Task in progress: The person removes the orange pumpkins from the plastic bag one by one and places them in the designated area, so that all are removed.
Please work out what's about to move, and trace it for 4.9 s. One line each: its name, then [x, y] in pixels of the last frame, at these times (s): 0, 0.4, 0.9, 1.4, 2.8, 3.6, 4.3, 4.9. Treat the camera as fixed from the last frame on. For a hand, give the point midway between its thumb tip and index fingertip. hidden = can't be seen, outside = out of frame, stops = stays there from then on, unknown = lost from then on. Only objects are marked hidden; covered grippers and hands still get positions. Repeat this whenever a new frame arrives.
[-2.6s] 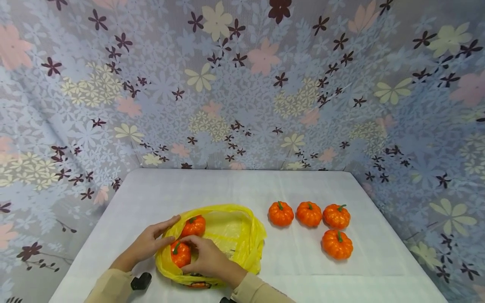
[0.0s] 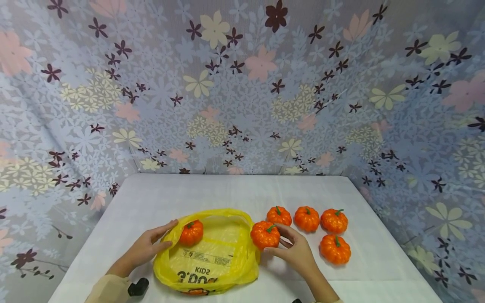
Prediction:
small orange pumpkin: [265, 236] [287, 241] [303, 246] [307, 247] stops
right hand: [275, 234] [296, 239] [311, 245] [315, 246] [291, 223] [261, 224] [231, 226] [208, 232]

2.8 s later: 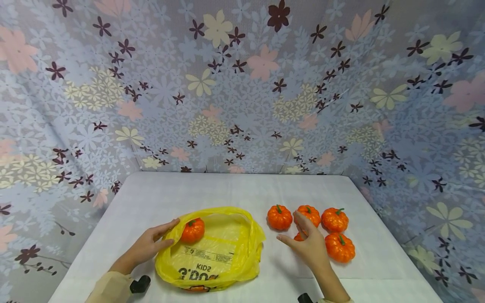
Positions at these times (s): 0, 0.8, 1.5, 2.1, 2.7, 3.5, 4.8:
small orange pumpkin: [192, 231] [192, 231] [192, 231] [192, 231] [192, 231] [192, 231] [215, 222]
right hand: [292, 221] [262, 223] [232, 224] [210, 230] [201, 230] [198, 227] [226, 222]

